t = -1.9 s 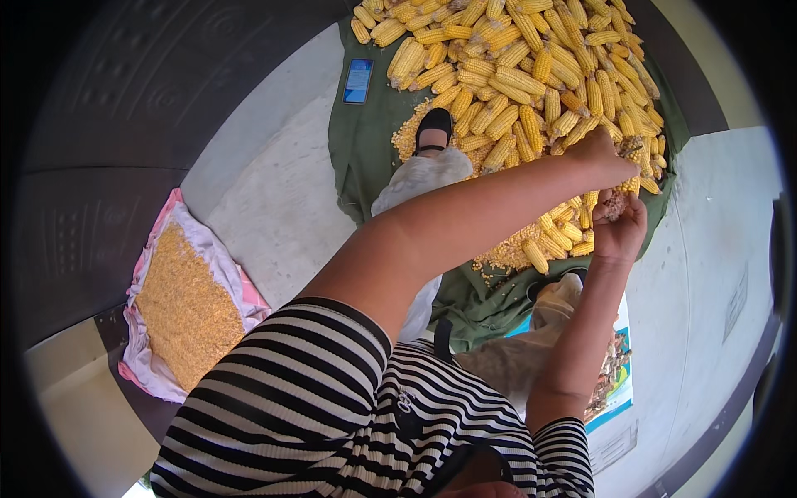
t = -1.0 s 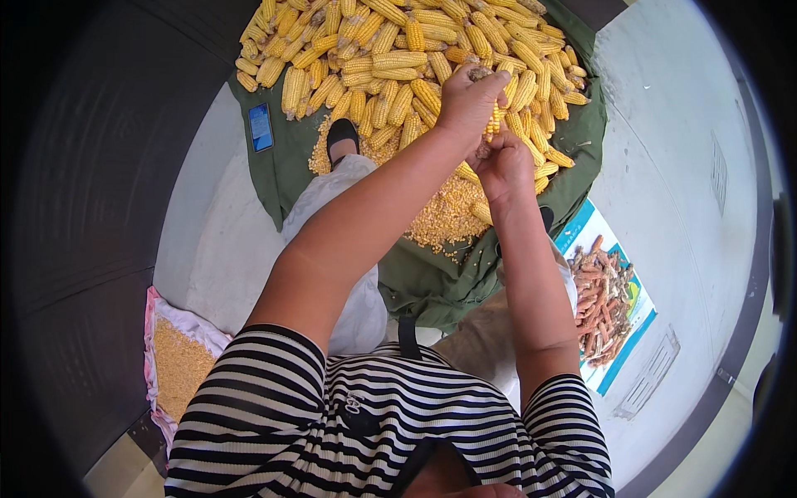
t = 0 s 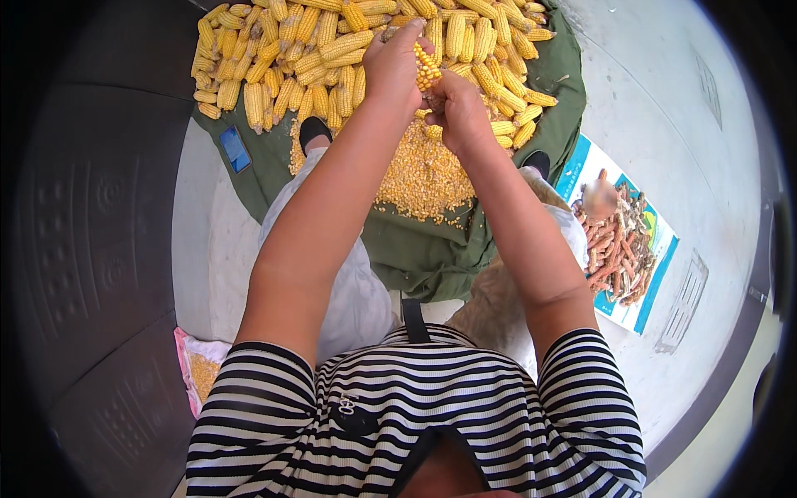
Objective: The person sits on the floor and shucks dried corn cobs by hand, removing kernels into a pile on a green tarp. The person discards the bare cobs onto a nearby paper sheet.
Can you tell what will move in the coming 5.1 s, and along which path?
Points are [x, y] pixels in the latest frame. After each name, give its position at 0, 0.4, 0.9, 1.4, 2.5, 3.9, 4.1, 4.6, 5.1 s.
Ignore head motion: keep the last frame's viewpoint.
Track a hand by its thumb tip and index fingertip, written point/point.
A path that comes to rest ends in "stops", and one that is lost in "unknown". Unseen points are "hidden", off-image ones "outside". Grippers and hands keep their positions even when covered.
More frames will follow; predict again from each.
partly shelled corn cob: [423, 68] [417, 65] [426, 70] [426, 68] [435, 57] [435, 58] [439, 58] [435, 53] [434, 54]
left hand: [419, 24]/[413, 31] [413, 19]/[411, 27] [430, 25]/[420, 31] [425, 24]/[420, 34] [412, 13]/[429, 28] [411, 22]/[440, 38] [416, 24]/[443, 40] [405, 14]/[430, 27] [401, 19]/[434, 31]
right hand: [437, 79]/[427, 83] [437, 69]/[423, 69] [442, 75]/[438, 76] [436, 75]/[433, 78] [422, 72]/[430, 51] [428, 72]/[442, 43] [431, 73]/[441, 47] [445, 75]/[431, 59] [432, 76]/[437, 45]

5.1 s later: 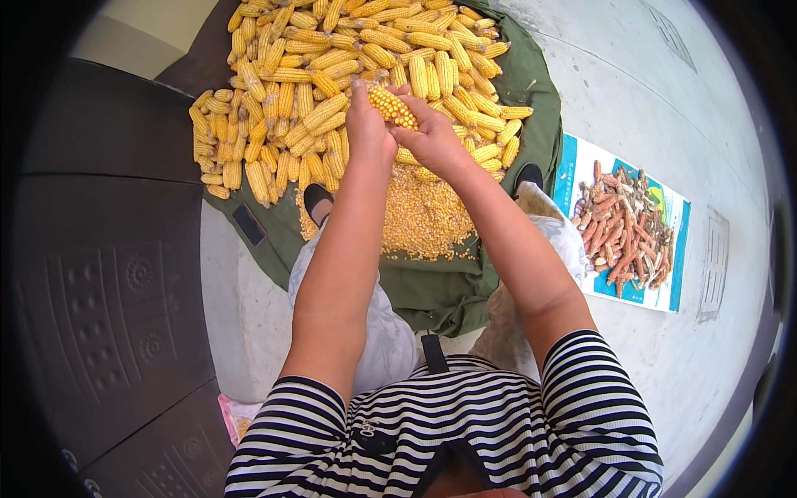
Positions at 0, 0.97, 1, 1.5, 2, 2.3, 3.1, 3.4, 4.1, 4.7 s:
partly shelled corn cob: [391, 108] [419, 123] [419, 125] [456, 163] [473, 173] [480, 186] [495, 185] [482, 191] [449, 181] [462, 188]
left hand: [355, 84]/[387, 86] [404, 121]/[419, 126] [404, 122]/[420, 127] [437, 183]/[444, 180] [427, 149]/[432, 142] [691, 224]/[659, 209] [492, 187]/[485, 181] [461, 200]/[448, 186] [461, 197]/[460, 188] [461, 200]/[460, 184]
right hand: [393, 130]/[391, 99] [449, 92]/[439, 100] [448, 95]/[439, 102] [463, 138]/[466, 131] [478, 155]/[476, 150] [490, 170]/[484, 164] [502, 164]/[492, 156] [482, 170]/[476, 162] [449, 170]/[446, 171] [457, 168]/[452, 169]

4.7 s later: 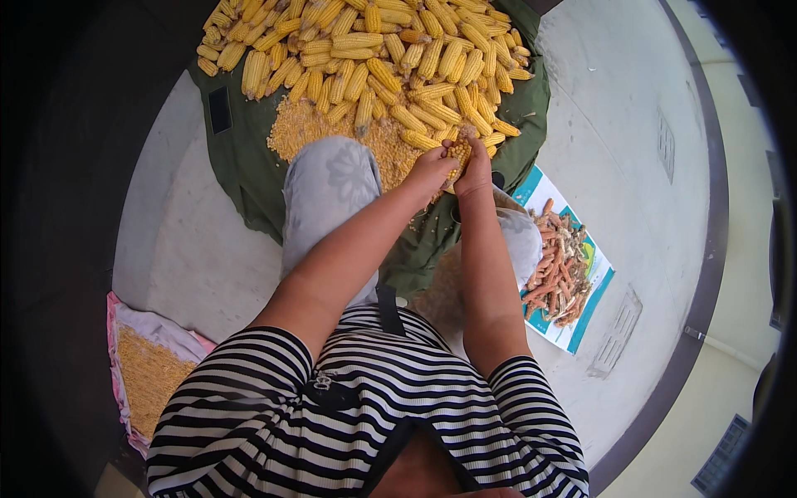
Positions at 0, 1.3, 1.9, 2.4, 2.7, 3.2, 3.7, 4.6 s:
left hand: [458, 161]/[458, 150] [463, 163]/[459, 154] [461, 157]/[455, 140] [452, 141]/[457, 148] [458, 144]/[461, 149] [440, 143]/[444, 147] stops
right hand: [464, 136]/[457, 136] [460, 140]/[463, 127] [482, 133]/[465, 125] [464, 140]/[449, 133] [469, 137]/[456, 126] [457, 141]/[457, 122] [459, 137]/[455, 132] [468, 137]/[456, 131]

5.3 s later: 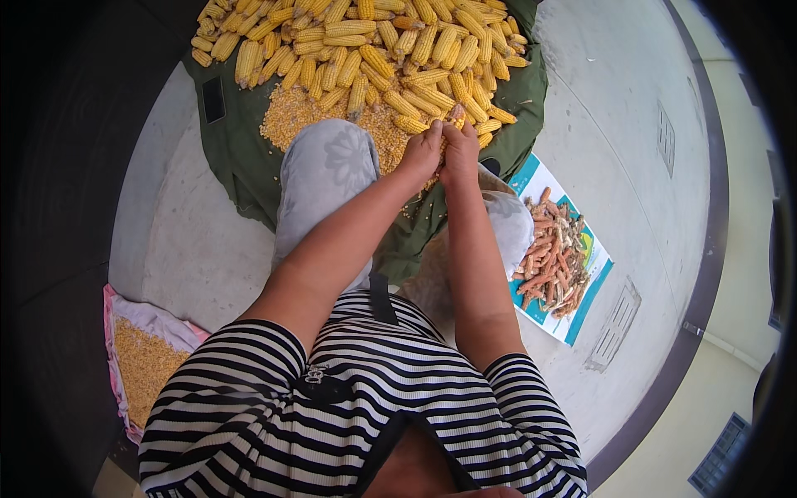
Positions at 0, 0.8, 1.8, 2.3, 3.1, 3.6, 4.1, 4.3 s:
left hand: [441, 120]/[448, 135] [445, 132]/[447, 142] [456, 127]/[455, 111] [443, 119]/[439, 120] [415, 107]/[426, 103] [415, 107]/[421, 99] [403, 92]/[403, 83] [407, 91]/[405, 83]
right hand: [446, 123]/[449, 117] [470, 128]/[452, 120] [470, 119]/[454, 111] [465, 122]/[446, 122] [475, 133]/[458, 124] stops

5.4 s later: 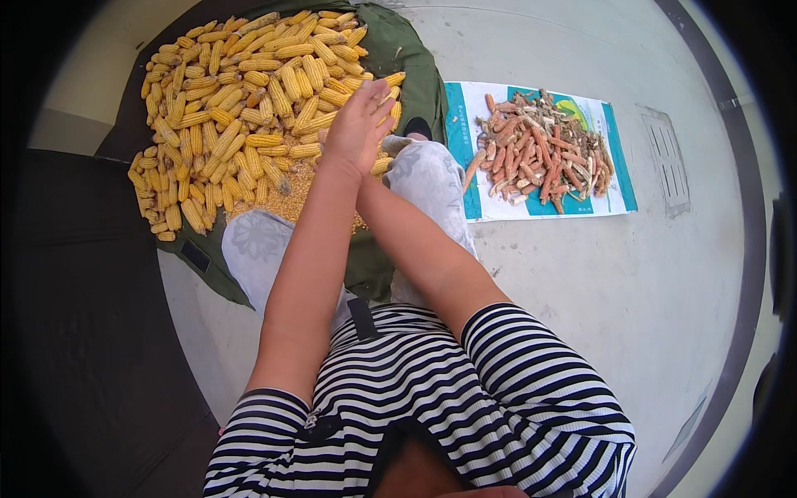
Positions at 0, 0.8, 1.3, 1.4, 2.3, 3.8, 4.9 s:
partly shelled corn cob: [377, 163] [317, 155] [267, 172] [255, 176] [249, 193] [269, 134] [264, 115]
left hand: [370, 86]/[385, 87] [316, 162]/[324, 162] [269, 170]/[277, 172] [256, 177]/[264, 178] [249, 193]/[257, 192] [253, 138]/[268, 132] [253, 128]/[266, 124]
right hand: [325, 137]/[319, 144] [314, 136]/[311, 139] [290, 88]/[295, 52] [371, 93]/[380, 69] [419, 165]/[423, 151] [291, 108]/[295, 100] [256, 119]/[270, 121]

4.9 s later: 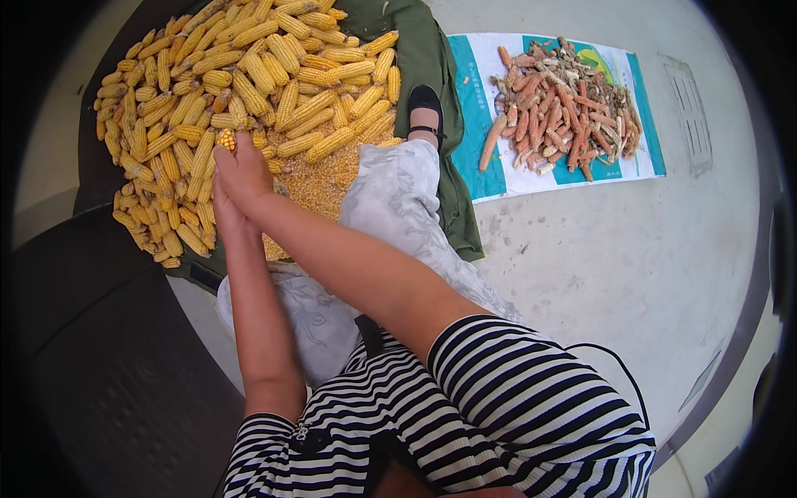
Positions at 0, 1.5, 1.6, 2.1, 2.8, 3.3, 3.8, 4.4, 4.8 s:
partly shelled corn cob: [227, 146] [265, 138] [262, 137] [259, 150] [245, 153] [252, 172] [243, 184] [240, 181] [261, 165]
left hand: [218, 167]/[233, 154] [252, 157]/[275, 159] [251, 157]/[275, 159] [234, 151]/[256, 142] [231, 161]/[249, 156] [234, 173]/[252, 169] [223, 183]/[242, 176] [223, 182]/[241, 175] [247, 168]/[265, 163]
right hand: [218, 158]/[236, 151] [244, 125]/[249, 119] [241, 124]/[247, 120] [229, 116]/[227, 117] [235, 123]/[232, 126] [243, 137]/[247, 147] [238, 142]/[233, 148] [226, 138]/[230, 150] [253, 140]/[246, 141]

